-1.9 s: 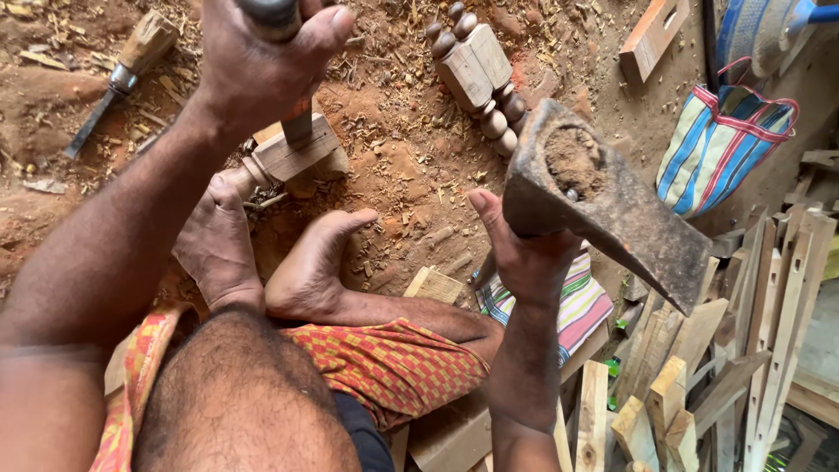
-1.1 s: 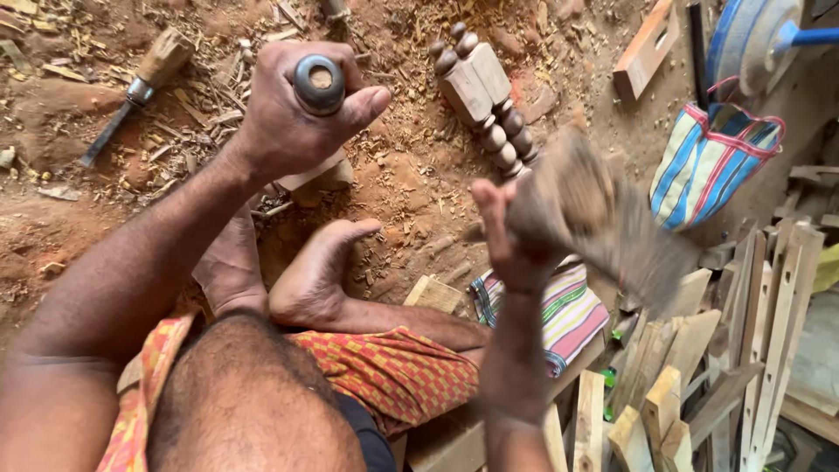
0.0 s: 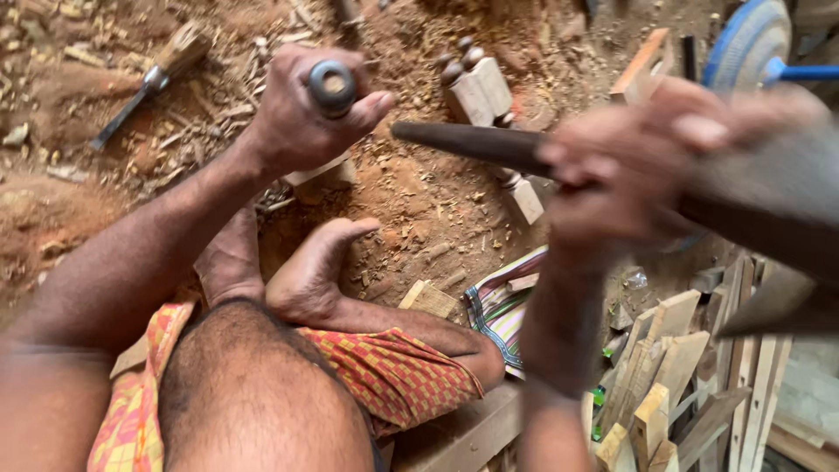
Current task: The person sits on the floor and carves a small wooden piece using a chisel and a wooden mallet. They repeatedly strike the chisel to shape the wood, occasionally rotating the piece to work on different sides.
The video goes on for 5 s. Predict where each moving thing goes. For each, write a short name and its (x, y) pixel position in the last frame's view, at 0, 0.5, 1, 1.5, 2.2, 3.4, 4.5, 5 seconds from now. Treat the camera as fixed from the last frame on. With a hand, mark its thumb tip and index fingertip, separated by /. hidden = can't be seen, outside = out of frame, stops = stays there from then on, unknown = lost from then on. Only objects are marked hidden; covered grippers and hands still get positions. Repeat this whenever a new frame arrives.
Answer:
iron adze with dark handle: (708, 210) (521, 225) (531, 277) (558, 302) (507, 254) (525, 206) (551, 262) (528, 245)
wide chisel with orange neck: (330, 89) (329, 92) (332, 104) (219, 87) (170, 113) (195, 129) stops
turned wooden leg workpiece: (312, 170) (312, 170) (312, 170) (312, 170) (312, 170) (322, 176) (321, 157) (318, 154)
left hand: (383, 98)/(354, 112) (369, 108)/(344, 123) (367, 113)/(343, 120) (302, 90)/(279, 74) (264, 54)/(261, 48) (305, 172)/(280, 119) (305, 195)/(271, 160) (301, 184)/(272, 149)
right hand: (538, 145)/(551, 123) (456, 192)/(461, 202) (508, 257)/(520, 259) (550, 272)/(560, 278) (546, 245)/(557, 255) (477, 184)/(486, 192) (521, 232)/(535, 234) (481, 214)/(493, 214)

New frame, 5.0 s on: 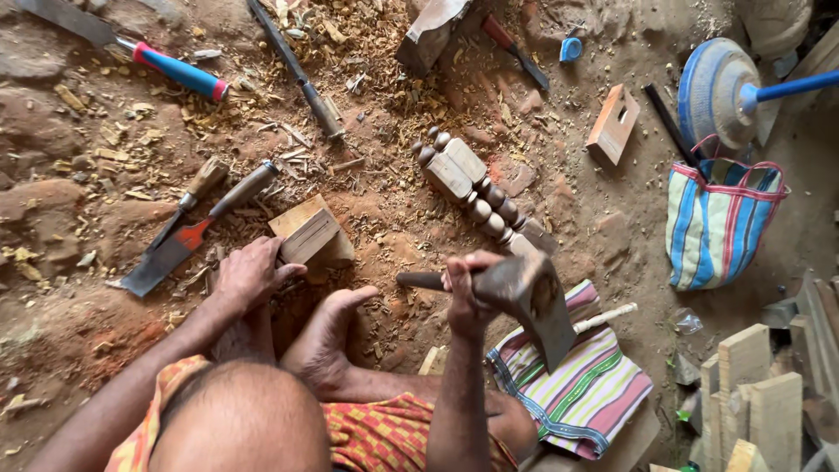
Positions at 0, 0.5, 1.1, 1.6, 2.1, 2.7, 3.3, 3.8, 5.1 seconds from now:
iron adze with dark handle: (511, 286) (534, 311) (530, 311) (538, 297) (535, 299) (522, 298) (541, 315) (553, 326) (516, 328)
narrow chisel with wooden handle: (186, 202) (186, 202) (186, 202) (186, 202) (186, 202) (186, 202) (186, 202) (207, 198) (232, 192)
left hand: (304, 270)/(279, 245) (307, 279)/(282, 243) (302, 275)/(277, 239) (306, 276)/(282, 240) (305, 278)/(282, 240) (305, 280)/(280, 242) (283, 249)/(280, 231) (228, 219)/(223, 216) (218, 206)/(227, 195)
right hand: (459, 264)/(471, 262) (502, 288)/(515, 286) (496, 287)/(506, 286) (510, 275)/(512, 281) (495, 274)/(497, 278) (478, 279)/(480, 279) (515, 293)/(516, 294) (527, 301)/(529, 300) (478, 301)/(483, 302)

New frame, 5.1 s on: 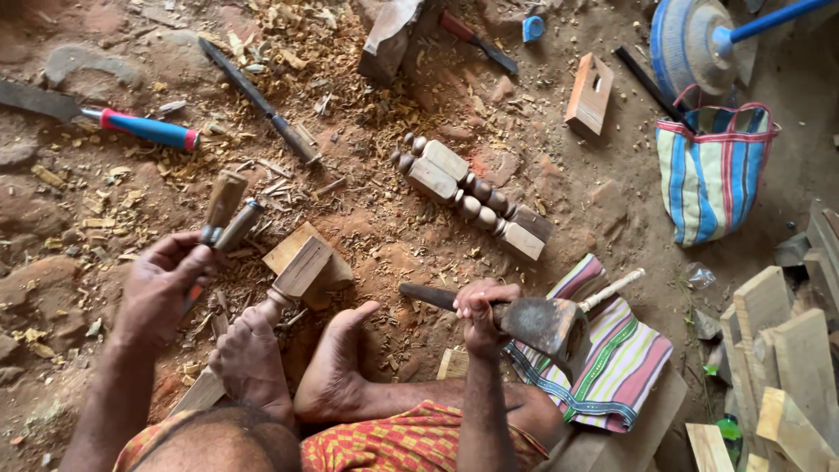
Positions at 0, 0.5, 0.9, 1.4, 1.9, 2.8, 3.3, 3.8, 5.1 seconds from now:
iron adze with dark handle: (522, 319) (528, 333) (531, 335) (527, 326) (535, 306) hidden hidden (432, 279) hidden
narrow chisel with wooden handle: (211, 233) (284, 256) (282, 252) (276, 247) (279, 236) hidden hidden (234, 393) (227, 254)
left hand: (202, 249)/(209, 236) (271, 269)/(279, 251) (267, 264)/(274, 246) (266, 269)/(275, 242) (284, 250)/(284, 230) outside/(239, 427) (206, 428)/(251, 393) (265, 361)/(269, 301) (247, 246)/(256, 235)
right hand: (479, 298)/(485, 298) (491, 310)/(493, 310) (500, 311)/(500, 312) (493, 303)/(493, 306) (504, 286)/(505, 289) unknown

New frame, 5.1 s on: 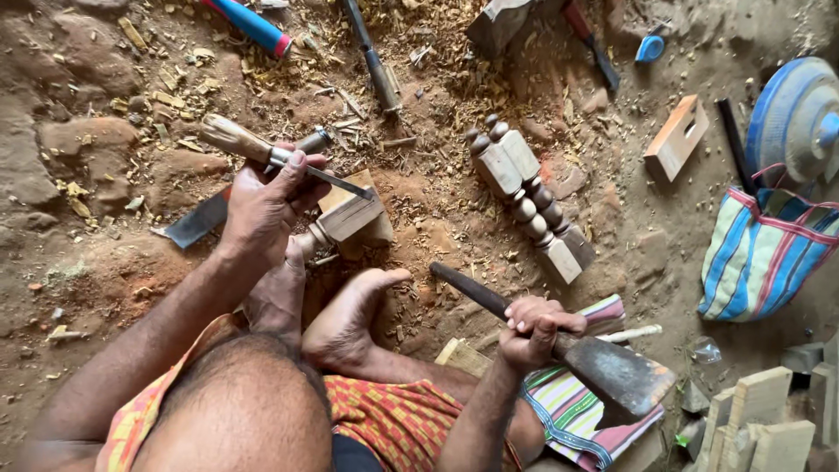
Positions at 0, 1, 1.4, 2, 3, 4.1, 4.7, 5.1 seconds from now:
iron adze with dark handle: hidden (514, 341) (519, 358) (503, 357) (525, 359) (528, 345) (532, 344) (536, 339)
narrow chisel with wooden handle: (278, 157) (440, 265) (436, 269) (435, 291) (427, 292) (424, 285) (428, 284) (427, 277)
left hand: (296, 158)/(306, 151) (447, 288)/(456, 259) (443, 292)/(453, 260) (439, 318)/(457, 295) (435, 311)/(443, 294) (433, 300)/(435, 286) (435, 301)/(438, 285) (432, 297)/(437, 269)
right hand: (549, 324)/(548, 320) (460, 296)/(457, 290) (469, 304)/(467, 292) (452, 309)/(454, 300) (461, 315)/(465, 306) (463, 307)/(468, 297) stops

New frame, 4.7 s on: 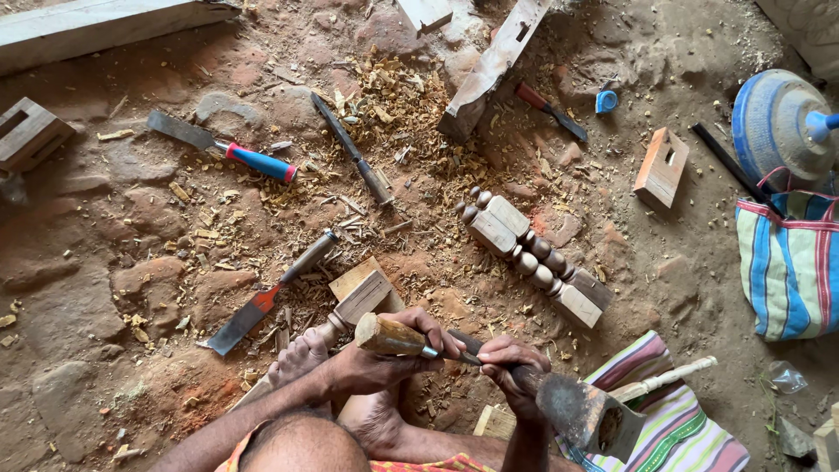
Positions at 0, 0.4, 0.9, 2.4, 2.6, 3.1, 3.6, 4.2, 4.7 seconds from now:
iron adze with dark handle: (553, 396) (557, 391) (572, 383) (619, 379) (636, 393) (623, 398) (617, 391) (618, 385) (633, 347)
narrow chisel with wooden handle: (427, 350) (429, 344) (433, 334) (388, 269) (398, 268) (412, 277) (415, 276) (423, 275) (418, 289)
left hand: (436, 365)/(437, 350) (438, 362)/(437, 335) (436, 353)/(434, 320) (413, 294)/(398, 279) (424, 286)/(404, 281) (443, 293)/(416, 288) (444, 292)/(419, 287) (446, 294)/(434, 289) (433, 297)/(426, 291)
right hand: (479, 368)/(484, 358) (483, 365)/(487, 356) (495, 358)/(501, 356) (552, 343)/(557, 342) (562, 351)/(565, 350) (567, 369)/(557, 356) (558, 363)/(550, 358) (548, 351)/(548, 351) (536, 323)/(567, 313)

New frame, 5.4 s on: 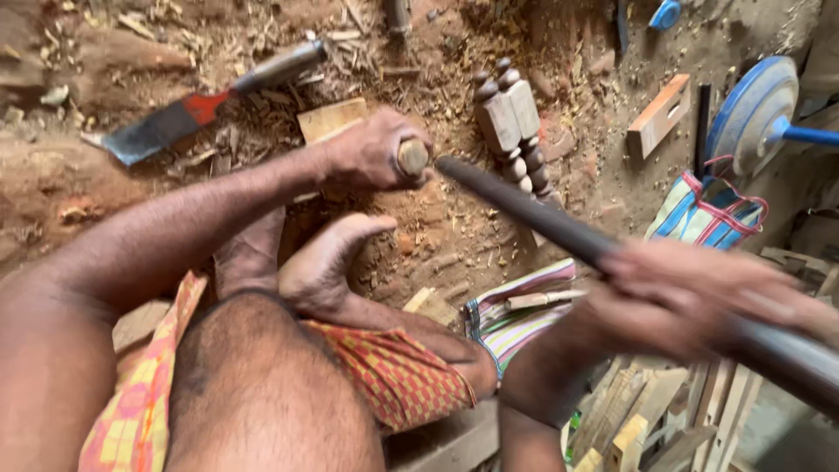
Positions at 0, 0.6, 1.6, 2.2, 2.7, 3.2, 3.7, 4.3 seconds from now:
iron adze with dark handle: (682, 295) (547, 295) (562, 331) (561, 329) (557, 321) (634, 249) (580, 284) (546, 339)
narrow chisel with wooden handle: (412, 157) (406, 172) (412, 140) (419, 155) (418, 146) (422, 150) (369, 141) (365, 135)
left hand: (430, 173)/(421, 165) (413, 180)/(412, 175) (444, 166)/(416, 154) (443, 168)/(422, 157) (439, 166)/(417, 160) (434, 169)/(419, 160) (413, 152)/(390, 159) (403, 159)/(386, 155)
right hand: (680, 294)/(692, 274) (500, 250)/(511, 247) (520, 280)/(517, 280) (521, 280)/(517, 279) (517, 279)/(523, 273) (628, 237)/(661, 225) (522, 249)/(514, 255) (523, 293)/(523, 288)

